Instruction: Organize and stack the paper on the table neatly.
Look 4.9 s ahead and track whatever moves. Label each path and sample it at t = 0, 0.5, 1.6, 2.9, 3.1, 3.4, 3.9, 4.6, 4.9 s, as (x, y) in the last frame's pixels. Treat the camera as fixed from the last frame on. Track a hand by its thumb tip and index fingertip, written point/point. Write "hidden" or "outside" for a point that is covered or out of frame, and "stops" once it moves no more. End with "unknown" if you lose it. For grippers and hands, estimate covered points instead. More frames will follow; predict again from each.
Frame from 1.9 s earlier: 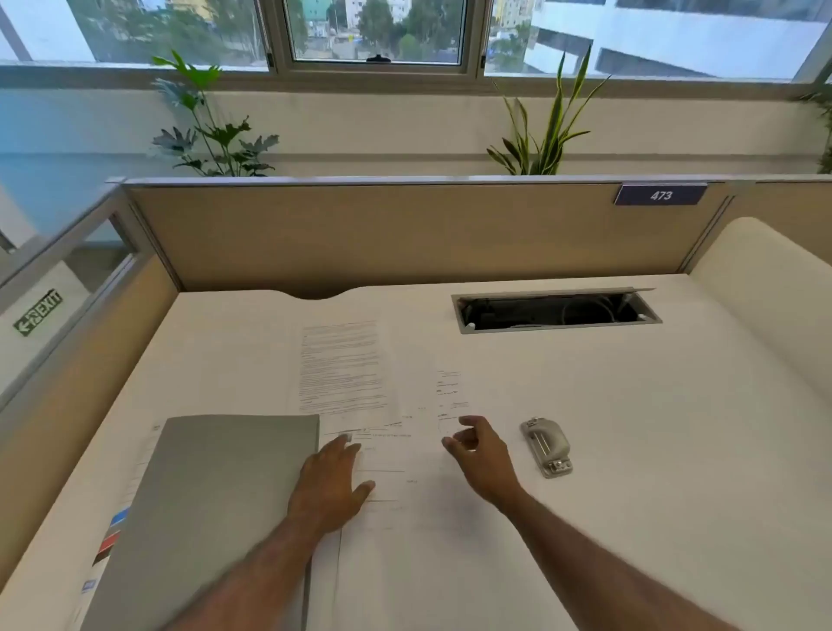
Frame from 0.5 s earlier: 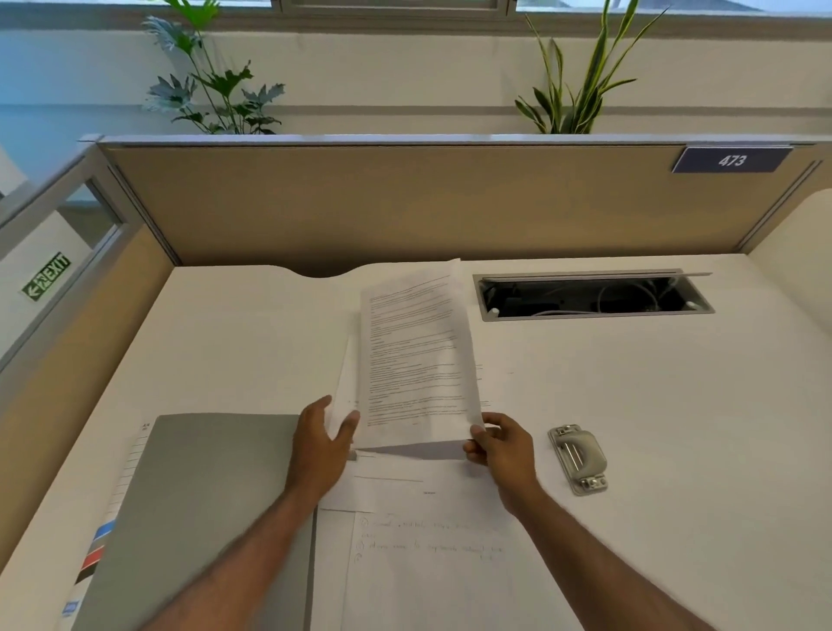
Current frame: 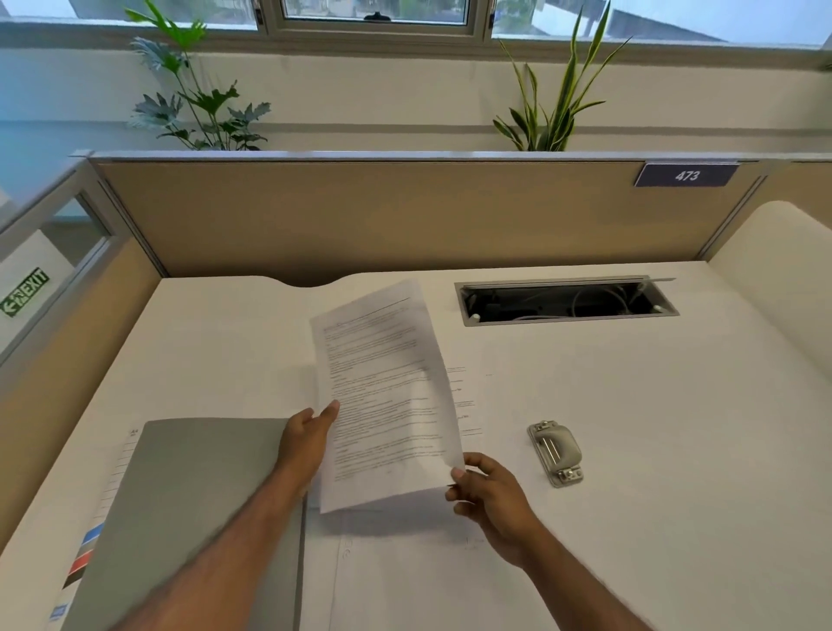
printed text paper sheets: (386, 397) (300, 417) (312, 428) (276, 408) (276, 411) (301, 431) (372, 479) (371, 480) (339, 459)
handwritten paper sheet: (416, 579) (416, 579) (416, 579) (416, 579) (420, 572) (435, 571) (466, 532) hidden hidden
left hand: (338, 404)/(324, 408) (250, 425)/(258, 421) (261, 435)/(268, 432) (229, 443)/(247, 423) (242, 453)/(261, 435) (262, 467)/(282, 449) (311, 489)/(326, 476) (320, 487)/(331, 468) (296, 476)/(315, 454)
right hand: (452, 474)/(448, 463) (412, 446)/(436, 443) (441, 433)/(438, 417) (450, 561)/(496, 540) (451, 564)/(492, 545) (472, 545)/(483, 525) (464, 491)/(463, 477) (501, 468)/(514, 466) (463, 492)/(486, 459)

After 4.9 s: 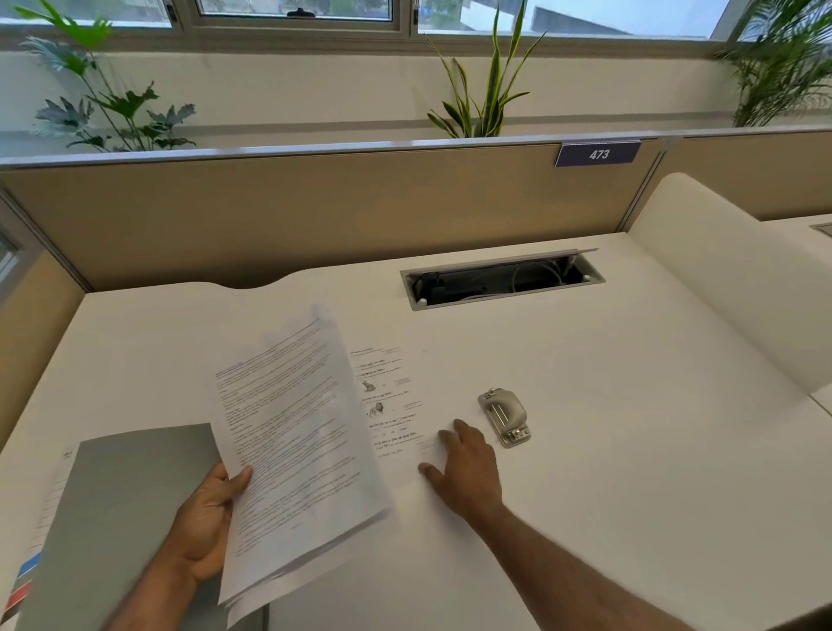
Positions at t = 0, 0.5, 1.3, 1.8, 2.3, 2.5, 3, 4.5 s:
printed text paper sheets: (295, 449) (256, 430) (271, 439) (344, 425) (367, 431) (381, 426) (423, 398) (409, 432)
worksheet with animal pictures: (403, 419) (372, 450) (387, 445) (427, 392) hidden hidden hidden hidden
left hand: (251, 471)/(270, 447) (233, 468)/(253, 446) (234, 471)/(256, 444) (281, 440)/(293, 419) (306, 446)/(300, 425) (326, 441)/(316, 422) (358, 421)/(360, 390) (370, 391)/(373, 393)
right hand: (421, 463)/(441, 431) (412, 448)/(455, 414) (452, 434)/(453, 426) (443, 433)/(444, 420) (434, 452)/(424, 426) (424, 437)/(422, 415) (473, 413)/(475, 389) (469, 353)/(516, 283)

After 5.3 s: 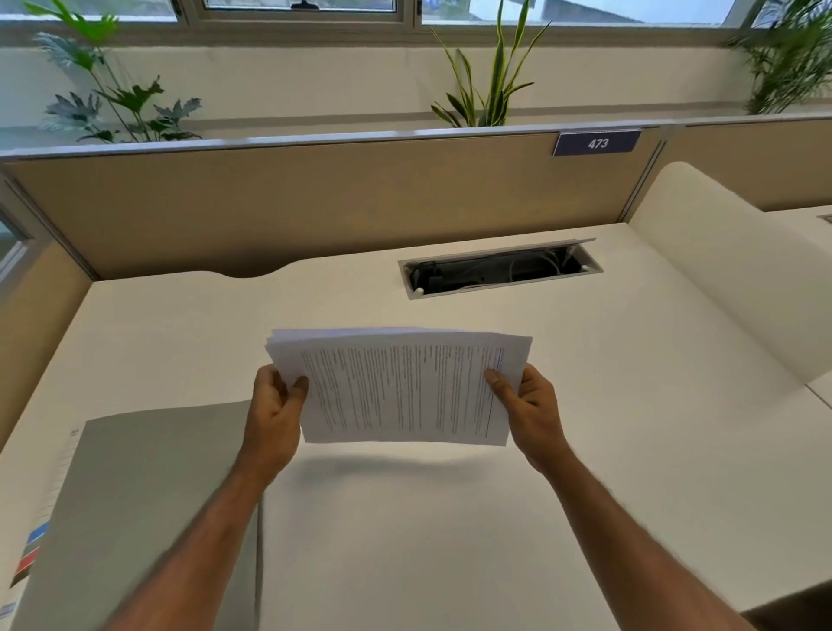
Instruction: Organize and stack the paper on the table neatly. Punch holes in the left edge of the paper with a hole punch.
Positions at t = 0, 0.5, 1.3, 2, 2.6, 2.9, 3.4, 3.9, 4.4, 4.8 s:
printed text paper sheets: (403, 388) (401, 393) (415, 420) (419, 446) (432, 446) (432, 446) (440, 446) (439, 444) (447, 440) (448, 440)
left hand: (303, 379)/(300, 376) (308, 402)/(313, 390) (339, 430)/(357, 427) (379, 435)/(381, 423) (395, 439)/(398, 428) (395, 440)/(399, 429) (402, 434)/(407, 424) (408, 436)/(414, 427) stops
right hand: (490, 371)/(483, 365) (481, 401)/(478, 387) (477, 452)/(481, 435) (481, 449)/(472, 454) (495, 433)/(494, 434) (492, 434)/(499, 432) (505, 432)/(506, 430) (516, 432)/(510, 435) (516, 388)/(514, 382) (509, 393)/(511, 390)

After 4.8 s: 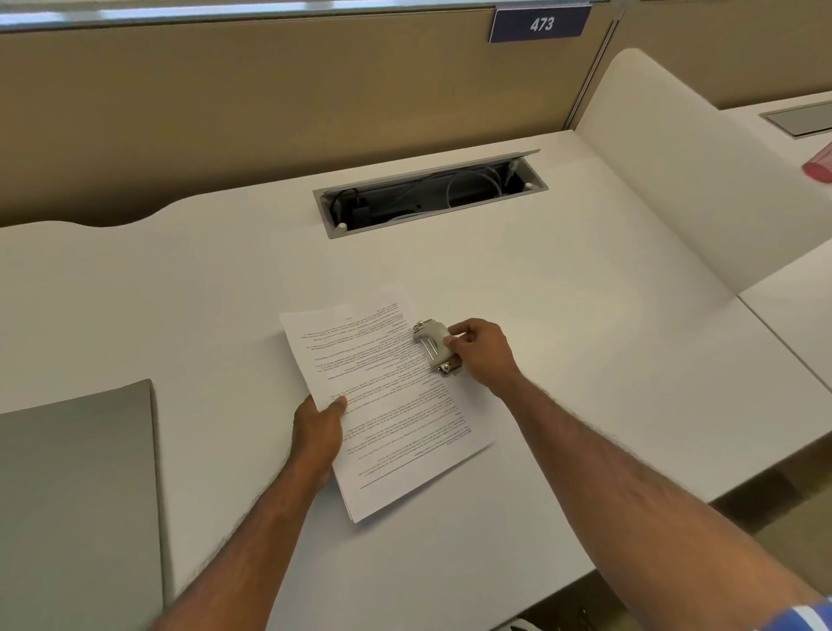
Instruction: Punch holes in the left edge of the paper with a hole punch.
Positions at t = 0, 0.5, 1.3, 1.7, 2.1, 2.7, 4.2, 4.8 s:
printed text paper sheets: (382, 399) (381, 399) (381, 398) (382, 397) (381, 397) (380, 398) (297, 392) (327, 385)
left hand: (342, 397)/(346, 385) (339, 396)/(344, 384) (341, 396)/(344, 383) (340, 397)/(343, 384) (340, 396)/(344, 383) (339, 396)/(343, 383) (255, 399)/(251, 376) (219, 424)/(223, 402)
right hand: (447, 340)/(449, 335) (448, 344)/(453, 344) (443, 336)/(438, 326) (438, 337)/(443, 329) (437, 339)/(471, 319) (431, 330)/(471, 324) (443, 365)/(401, 392) (407, 393)/(402, 369)

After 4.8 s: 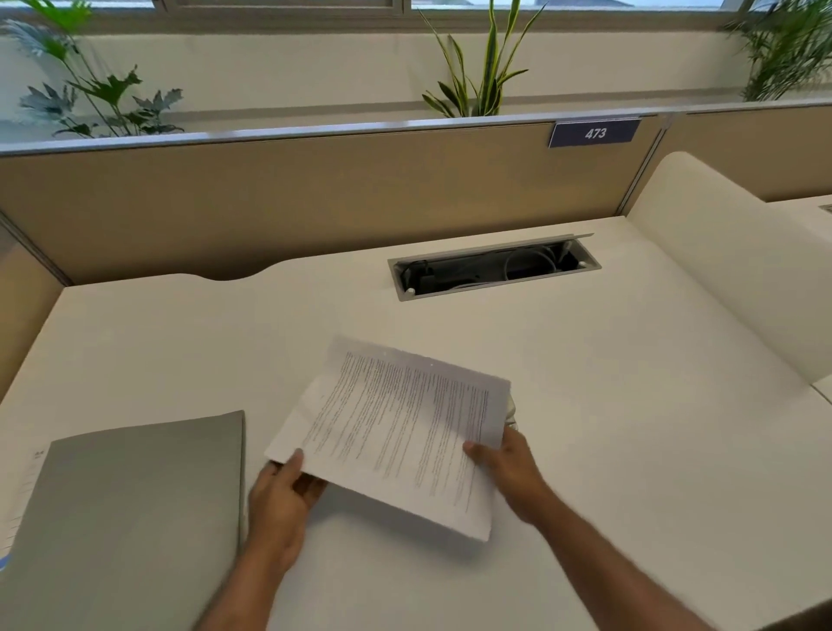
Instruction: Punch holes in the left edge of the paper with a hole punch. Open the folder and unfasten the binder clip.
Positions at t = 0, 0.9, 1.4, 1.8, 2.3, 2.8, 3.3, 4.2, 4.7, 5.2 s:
printed text paper sheets: (400, 429) (386, 451) (394, 457) (381, 447) stops
grey ring binder folder: (130, 523) (130, 523) (130, 523) (130, 523) (133, 559) (155, 546) (193, 524) (186, 533) (194, 529) (174, 542)
left hand: (301, 456)/(305, 437) (402, 549)/(411, 557) (419, 546)/(426, 566) (279, 505)/(286, 516) (109, 539)/(19, 528) (124, 527)/(36, 523) (157, 501)/(88, 487) (148, 606)/(103, 509) outside/(149, 581) outside
right hand: (468, 448)/(464, 424) (406, 381)/(399, 358) (400, 383)/(388, 349) (358, 412)/(365, 377) (352, 442)/(367, 397) (271, 498)/(289, 464) (239, 511)/(286, 469) (248, 515)/(287, 481) (263, 518)/(292, 496) (255, 585)/(270, 514)

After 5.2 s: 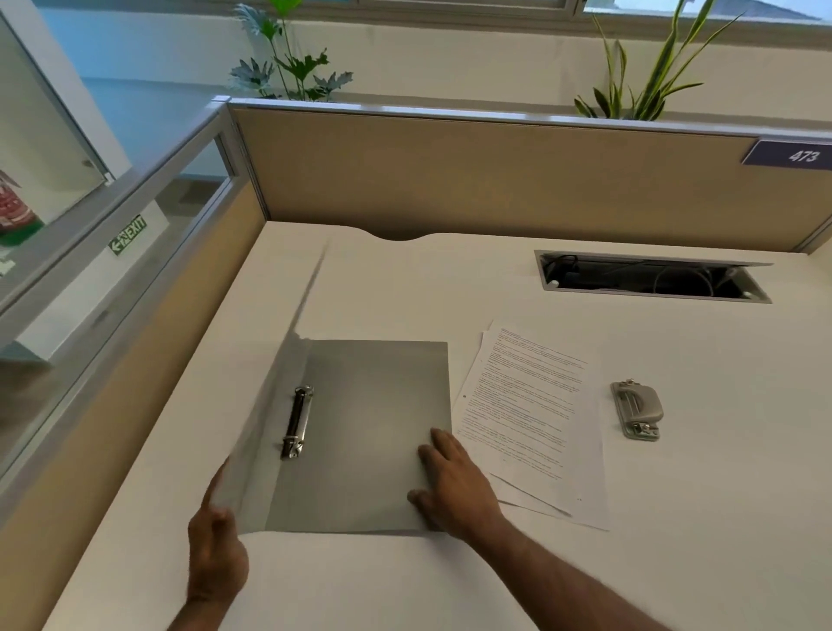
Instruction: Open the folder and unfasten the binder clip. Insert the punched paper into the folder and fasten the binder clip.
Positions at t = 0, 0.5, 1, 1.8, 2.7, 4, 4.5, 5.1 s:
grey ring binder folder: (345, 436) (285, 427) (283, 429) (288, 423) stops
left hand: (226, 497)/(258, 484) (151, 504)/(197, 523) (258, 431)/(250, 420) (295, 437)/(295, 441) (284, 432)/(288, 444) (490, 461)/(482, 415) (512, 436)/(486, 398) (504, 388)/(457, 379)
right hand: (408, 489)/(421, 438) (405, 490)/(419, 442) (403, 492)/(417, 445) (292, 465)/(292, 438) (319, 467)/(303, 449) (573, 450)/(608, 444) (562, 432)/(607, 435) (548, 445)/(590, 422)

